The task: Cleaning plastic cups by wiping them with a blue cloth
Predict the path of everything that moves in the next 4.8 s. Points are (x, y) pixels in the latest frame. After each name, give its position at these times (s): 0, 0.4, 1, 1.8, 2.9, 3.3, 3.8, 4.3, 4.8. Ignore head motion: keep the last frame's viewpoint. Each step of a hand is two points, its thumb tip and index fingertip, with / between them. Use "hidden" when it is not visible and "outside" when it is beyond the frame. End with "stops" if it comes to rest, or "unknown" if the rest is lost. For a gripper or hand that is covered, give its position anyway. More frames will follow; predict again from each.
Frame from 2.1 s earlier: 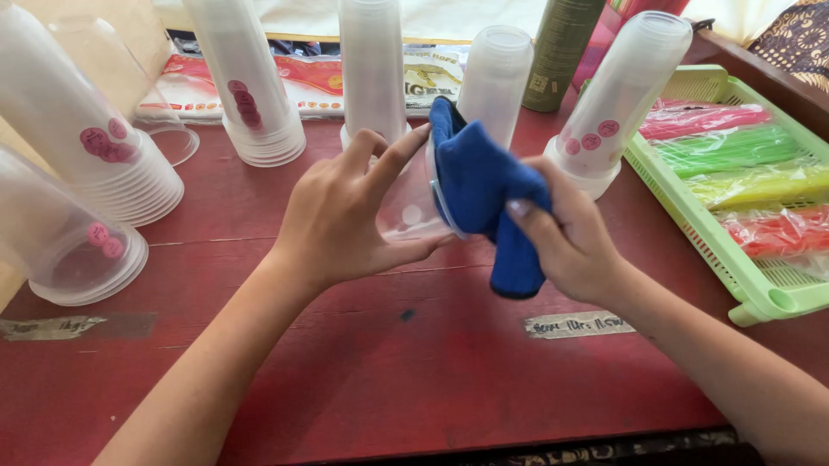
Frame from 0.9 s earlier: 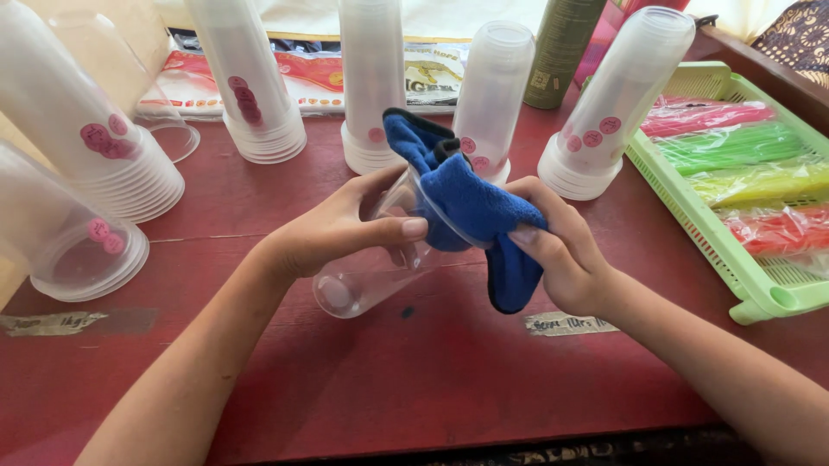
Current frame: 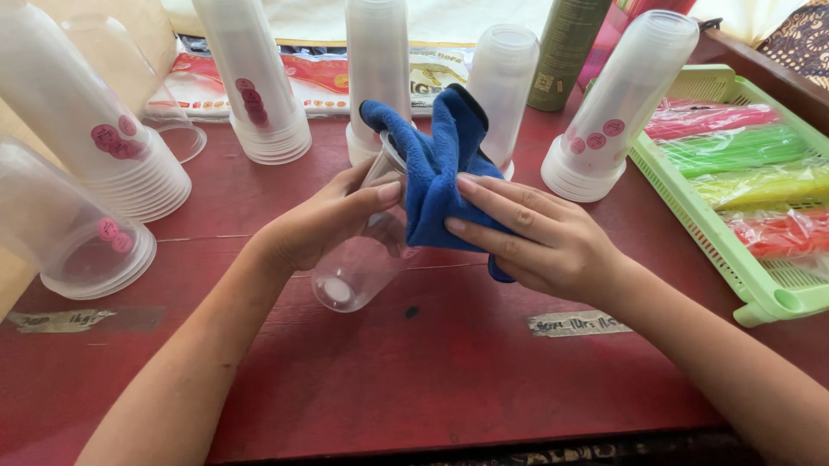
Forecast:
blue cloth: (444, 181) (459, 190) (451, 182) (441, 165) (468, 197) (417, 257) (452, 303) stops
clear plastic cup: (373, 236) (377, 242) (379, 253) (397, 251) (314, 131) (320, 135) (425, 182) (461, 163) (447, 204)
left hand: (403, 190)/(430, 170) (405, 195)/(434, 181) (398, 172)/(460, 192) (438, 241)/(446, 174) (261, 79)/(317, 78) (269, 82)/(319, 79) (399, 158)/(385, 111) (456, 233)/(449, 171) (433, 309)/(429, 204)
right hand: (496, 245)/(457, 221) (517, 222)/(486, 223) (489, 233)/(464, 220) (476, 216)/(448, 196) (541, 155)/(526, 132) (445, 308)/(415, 281) (472, 233)/(449, 176) (457, 240)/(473, 165) (445, 277)/(446, 200)

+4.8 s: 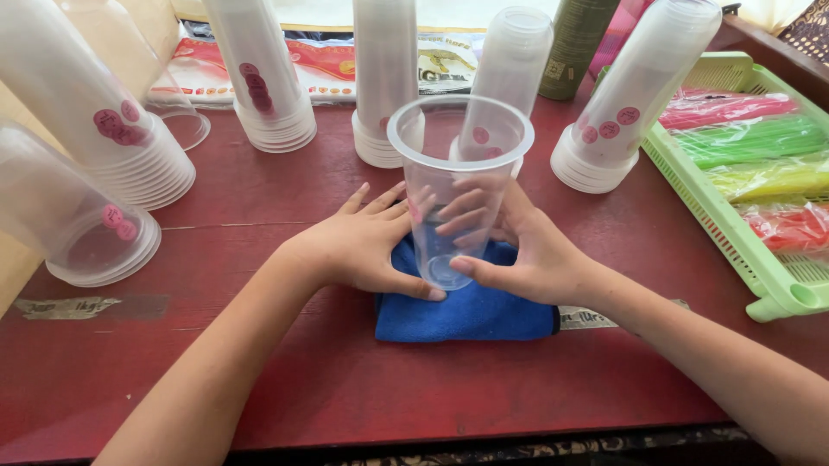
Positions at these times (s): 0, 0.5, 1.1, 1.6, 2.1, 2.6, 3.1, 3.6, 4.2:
clear plastic cup: (456, 194) (455, 212) (436, 213) (479, 166) (454, 167) (455, 182) (448, 200) (436, 195) (469, 198)
left hand: (440, 301)/(437, 194) (440, 315)/(433, 203) (401, 289)/(430, 185) (447, 229)/(456, 138) (446, 227)/(434, 138) (455, 241)/(436, 134) (467, 250)/(442, 145) (475, 244)/(401, 170) (482, 250)/(445, 158)
right hand: (453, 268)/(455, 190) (454, 280)/(452, 197) (474, 284)/(446, 218) (528, 146)/(485, 135) (504, 220)/(489, 138) (473, 243)/(508, 175) (471, 255)/(510, 195) (454, 265)/(459, 189) (453, 252)/(514, 138)

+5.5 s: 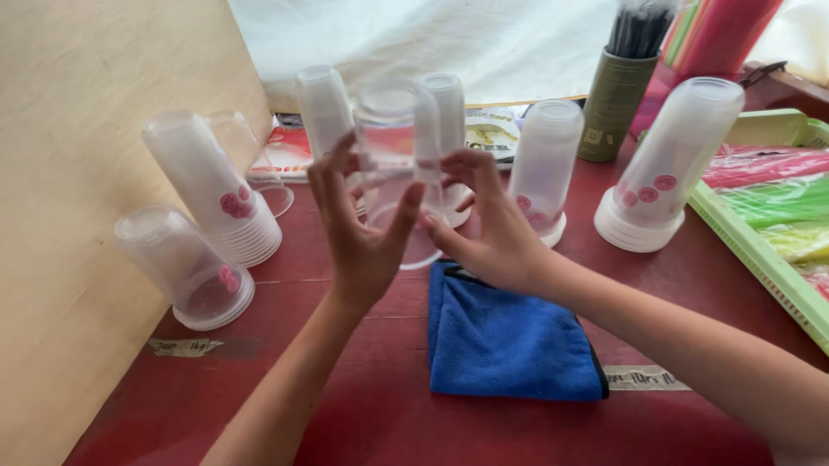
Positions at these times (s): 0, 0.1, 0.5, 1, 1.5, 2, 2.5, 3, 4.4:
clear plastic cup: (399, 171) (375, 162) (348, 77) (335, 107) (326, 127) (325, 127) (333, 120) stops
clear plastic cup: (544, 166) (544, 166) (544, 166) (544, 166) (544, 166) (544, 166) (544, 166) (544, 166) (572, 160)
short stack of clear plastic cups: (541, 177) (541, 177) (541, 177) (541, 177) (541, 177) (541, 177) (541, 177) (541, 177) (565, 177)
left hand: (415, 184)/(351, 134) (395, 171)/(326, 129) (289, 157)/(285, 134) (338, 205)/(310, 171) (338, 204)/(300, 167) (340, 205)/(301, 168) (330, 197)/(298, 158) (484, 265)/(486, 239) (555, 249)/(523, 179)
right hand: (421, 222)/(447, 154) (399, 209)/(418, 146) (339, 111)/(376, 42) unknown

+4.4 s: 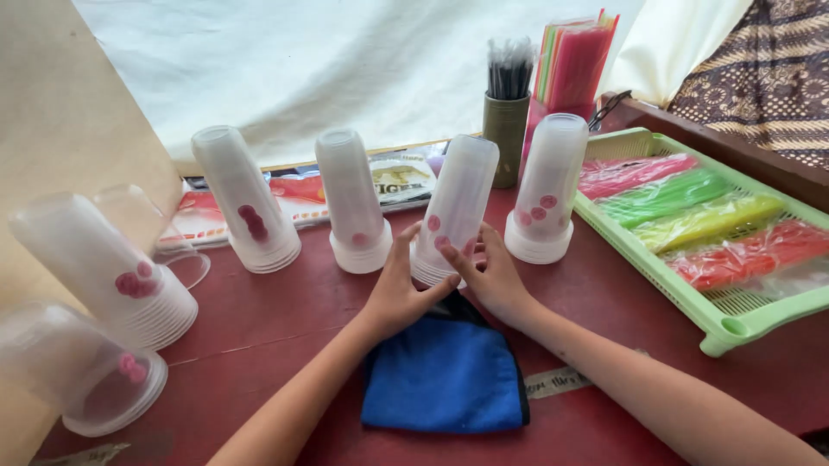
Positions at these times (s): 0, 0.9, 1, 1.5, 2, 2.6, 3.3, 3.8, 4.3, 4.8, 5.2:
blue cloth: (444, 373) (444, 373) (444, 373) (444, 373) (444, 373) (444, 373) (444, 373) (444, 373) (444, 373) (444, 373) (427, 358)
clear plastic cup: (459, 197) (453, 194) (456, 194) (452, 196) (505, 140) (534, 147) (475, 201) (445, 217) (410, 240) (346, 227) (326, 228)
short stack of clear plastic cups: (455, 212) (449, 209) (451, 209) (447, 212) (460, 229) (461, 229) (444, 206) (425, 203) stops
left hand: (461, 277)/(424, 217) (458, 273)/(417, 224) (455, 271)/(414, 227) (456, 275)/(417, 226) (460, 298)/(435, 240) (465, 303)/(429, 236) (460, 281)/(414, 227) (393, 266)/(399, 244) (402, 288)/(384, 242) (314, 248)/(283, 204) (289, 237)/(279, 199)
right hand: (437, 243)/(456, 224) (448, 239)/(453, 220) (447, 237)/(453, 220) (443, 241)/(446, 225) (485, 205)/(495, 175) (492, 219)/(527, 163) (478, 266)/(478, 211) (462, 272)/(457, 231) (443, 282)/(429, 246) (425, 421)/(418, 404) (407, 418)/(373, 381)

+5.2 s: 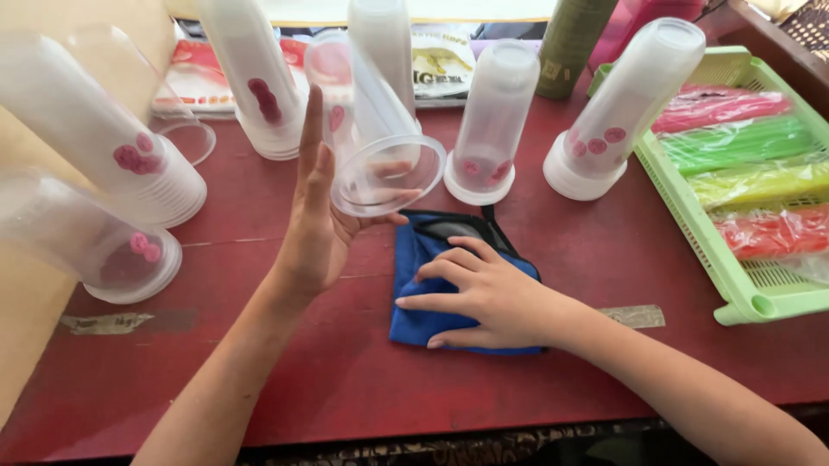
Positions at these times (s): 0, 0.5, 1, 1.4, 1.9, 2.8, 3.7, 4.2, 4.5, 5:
blue cloth: (453, 282) (456, 282) (488, 247) (495, 258) (504, 252) (497, 256) (497, 287) (477, 282) (486, 261) (489, 278)
clear plastic cup: (365, 129) (368, 135) (391, 170) (417, 213) (429, 213) (406, 211) (409, 241) (394, 219) stops
left hand: (329, 145)/(312, 85) (298, 150)/(322, 84) (397, 205)/(370, 115) (373, 200)/(416, 184) (440, 284)/(414, 202) (411, 189)/(416, 219) (352, 201)/(430, 239) (335, 177)/(419, 225) (329, 177)/(432, 222) (330, 177)/(433, 222)
right hand: (429, 339)/(399, 300) (434, 334)/(421, 303) (494, 223)/(488, 210) (511, 224)/(502, 208) (513, 200)/(503, 196) (480, 212)/(484, 198) (483, 248)/(481, 215) (485, 248)/(470, 206) (501, 209)/(513, 198) (481, 225)/(486, 223)

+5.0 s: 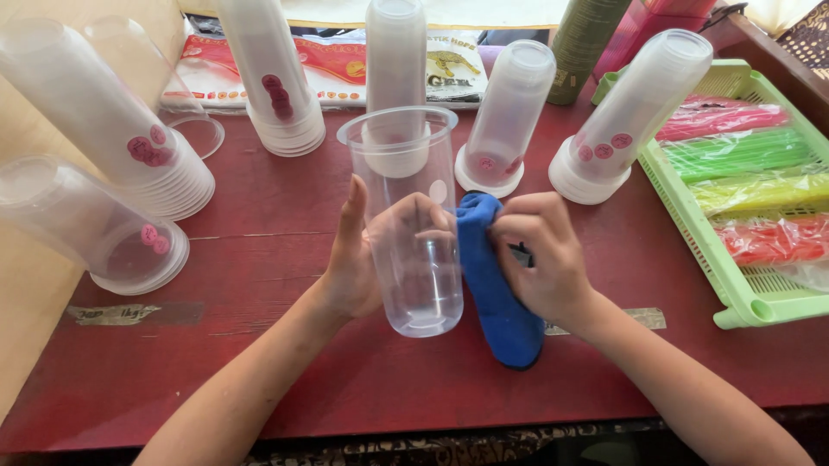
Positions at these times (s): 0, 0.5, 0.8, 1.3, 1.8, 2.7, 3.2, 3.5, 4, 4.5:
blue cloth: (495, 282) (471, 276) (475, 269) (498, 239) (492, 261) (498, 280) (497, 279) (501, 263) (509, 273) (504, 247)
clear plastic cup: (411, 223) (387, 208) (390, 210) (398, 216) (424, 245) (427, 263) (437, 291) (417, 264) (423, 271) (400, 232)
left hand: (347, 178)/(443, 225) (325, 169)/(426, 207) (326, 173)/(423, 217) (336, 180)/(425, 225) (377, 206)/(454, 259) (374, 209)/(465, 257) (389, 206)/(472, 262) (361, 196)/(462, 232) (377, 207)/(462, 251) (355, 183)/(462, 200)
right hand: (489, 230)/(495, 228) (462, 300)/(454, 223) (477, 273)/(463, 208) (519, 229)/(508, 198) (496, 216)/(507, 175) (478, 246)/(468, 183) (463, 291)/(465, 188) (491, 264)/(474, 187) (474, 297)/(460, 197) (491, 270)/(468, 205)

